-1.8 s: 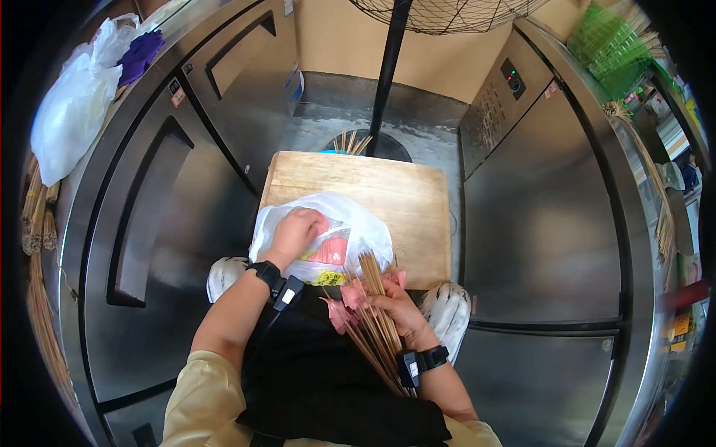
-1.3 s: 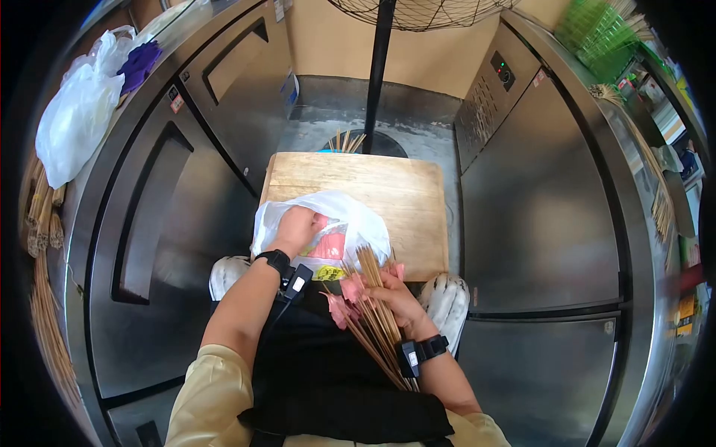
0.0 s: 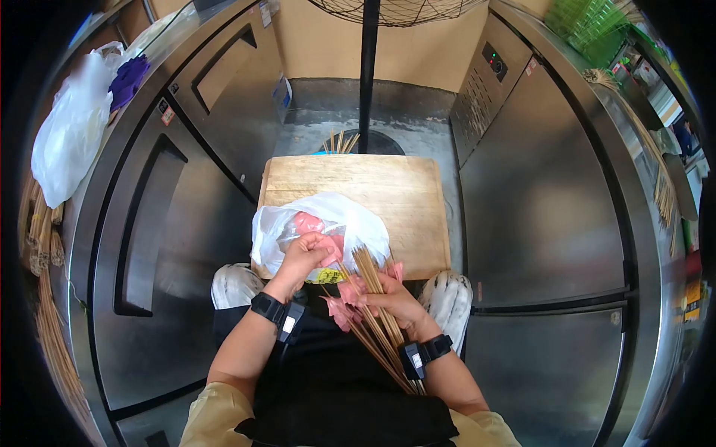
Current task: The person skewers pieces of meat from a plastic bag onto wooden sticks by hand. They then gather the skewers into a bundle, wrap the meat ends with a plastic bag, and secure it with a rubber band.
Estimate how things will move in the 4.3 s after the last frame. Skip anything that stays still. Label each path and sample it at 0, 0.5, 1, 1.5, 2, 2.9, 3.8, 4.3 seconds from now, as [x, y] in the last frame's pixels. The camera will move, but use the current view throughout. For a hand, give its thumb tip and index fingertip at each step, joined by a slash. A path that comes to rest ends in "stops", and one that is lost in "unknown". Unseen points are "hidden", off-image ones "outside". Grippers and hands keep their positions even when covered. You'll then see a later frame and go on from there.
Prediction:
pink meat slice: [324, 246] [329, 241] [338, 258] [349, 284] [350, 292] hidden hidden hidden
pink meat slice: hidden hidden hidden hidden hidden [314, 230] [316, 238] [326, 244]
left hand: [331, 249]/[332, 244] [332, 246]/[334, 241] [338, 254]/[342, 248] [344, 272]/[348, 269] [350, 283]/[348, 286] [317, 230]/[311, 231] [319, 240]/[320, 233] [330, 248]/[329, 238]

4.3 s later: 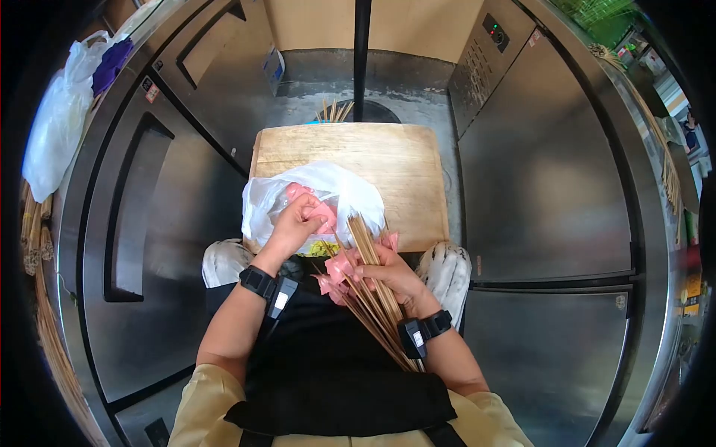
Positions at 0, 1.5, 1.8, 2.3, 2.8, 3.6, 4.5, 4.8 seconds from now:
pink meat slice: [319, 215] [334, 234] [348, 259] hidden hidden hidden hidden hidden
pink meat slice: hidden hidden hidden hidden [301, 194] [327, 218] [339, 237] [347, 259]
left hand: [323, 219]/[322, 208] [334, 225]/[335, 223] [347, 246]/[348, 246] [331, 225]/[322, 226] [303, 201]/[301, 200] [321, 214]/[322, 209] [334, 228]/[340, 226] [346, 248]/[348, 250]

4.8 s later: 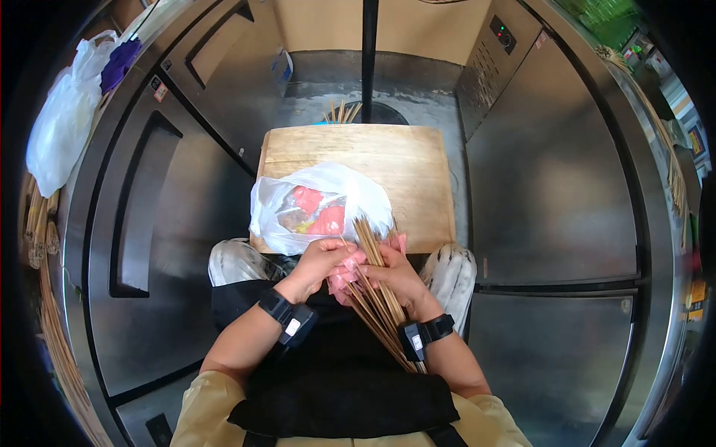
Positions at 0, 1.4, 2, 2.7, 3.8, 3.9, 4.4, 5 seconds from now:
pink meat slice: hidden [307, 198] [329, 217] [338, 228] hidden hidden hidden hidden
pink meat slice: hidden hidden hidden hidden [321, 203] [316, 202] [314, 206] [327, 217]
left hand: [352, 248]/[354, 250] [307, 197]/[306, 195] [326, 210]/[327, 209] [339, 220]/[340, 217] [327, 210]/[319, 207] [321, 205]/[315, 205] [309, 203]/[309, 202] [318, 213]/[317, 212]

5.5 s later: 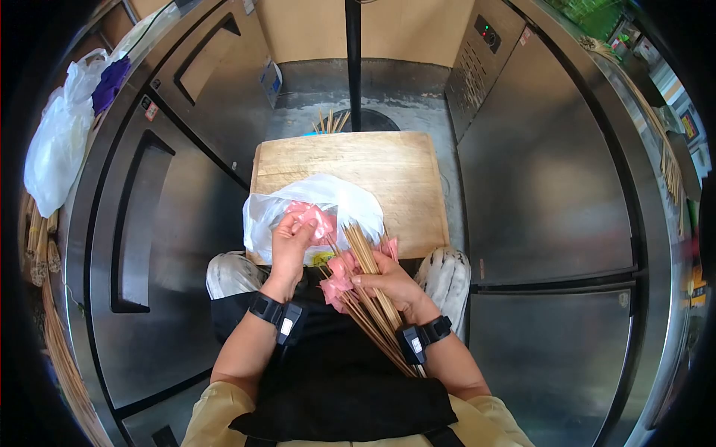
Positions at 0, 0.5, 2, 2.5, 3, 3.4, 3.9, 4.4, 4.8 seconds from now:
pink meat slice: [319, 223] [333, 235] hidden hidden hidden hidden hidden hidden hidden
pink meat slice: hidden hidden [298, 209] [307, 223] [318, 224] [329, 234] [337, 256] hidden hidden
left hand: [315, 222]/[312, 215] [332, 236]/[332, 231] [303, 211]/[298, 210] [310, 220]/[307, 220] [318, 221]/[311, 213] [330, 232]/[327, 227] [332, 240]/[337, 242] [302, 207]/[298, 203] [310, 207]/[303, 204]

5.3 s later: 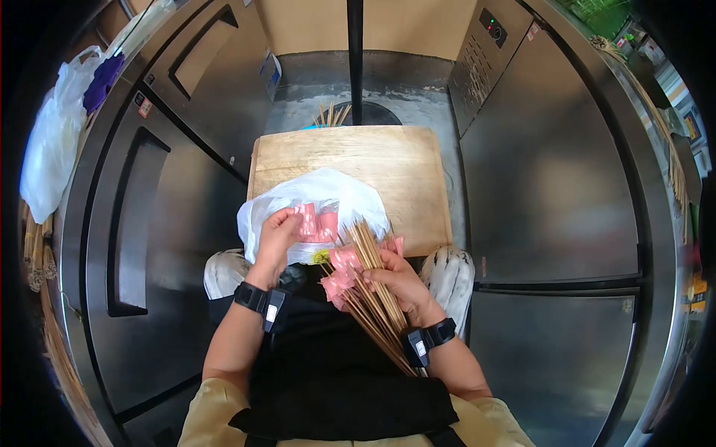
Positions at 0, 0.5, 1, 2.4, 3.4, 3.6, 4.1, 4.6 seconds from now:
pink meat slice: [305, 220] [333, 232] [333, 225] [345, 235] [357, 262] [356, 258] hidden hidden
left hand: [298, 215]/[303, 217] [331, 230]/[334, 223] [331, 227]/[332, 220] [342, 237]/[342, 230] [357, 255]/[356, 253] [343, 245]/[339, 245] [326, 251]/[328, 231] [311, 250]/[305, 219]
right hand: [365, 274]/[359, 259] [368, 271]/[362, 258] [368, 272]/[363, 256] [362, 273]/[362, 256] [366, 272]/[367, 256] [370, 274]/[368, 260] [383, 272]/[380, 256] [378, 272]/[372, 256]

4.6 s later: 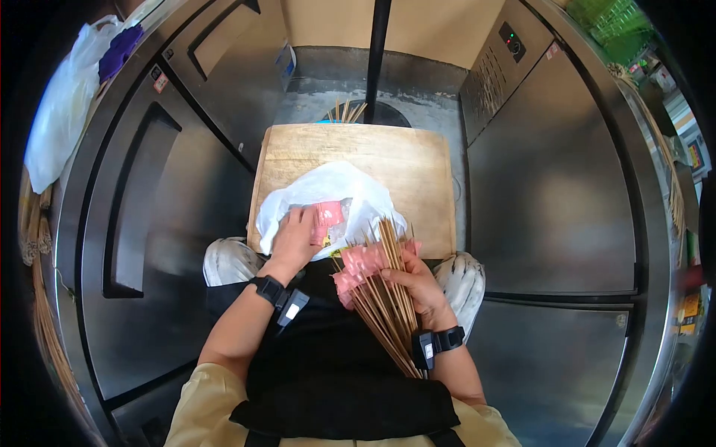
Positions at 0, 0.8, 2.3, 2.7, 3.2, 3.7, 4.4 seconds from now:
pink meat slice: [321, 220] [334, 208] [340, 220] [349, 232] [359, 261] hidden hidden
left hand: [317, 245]/[314, 213] [332, 220]/[330, 211] [341, 215]/[340, 210] [345, 227]/[344, 214] [352, 251]/[354, 249] [326, 225]/[332, 216] [330, 222]/[335, 215]
right hand: [386, 272]/[381, 255] [379, 273]/[375, 256] [369, 277]/[368, 256] [369, 277]/[368, 255] [370, 277]/[371, 257] [382, 267]/[381, 256] [380, 267]/[375, 250]

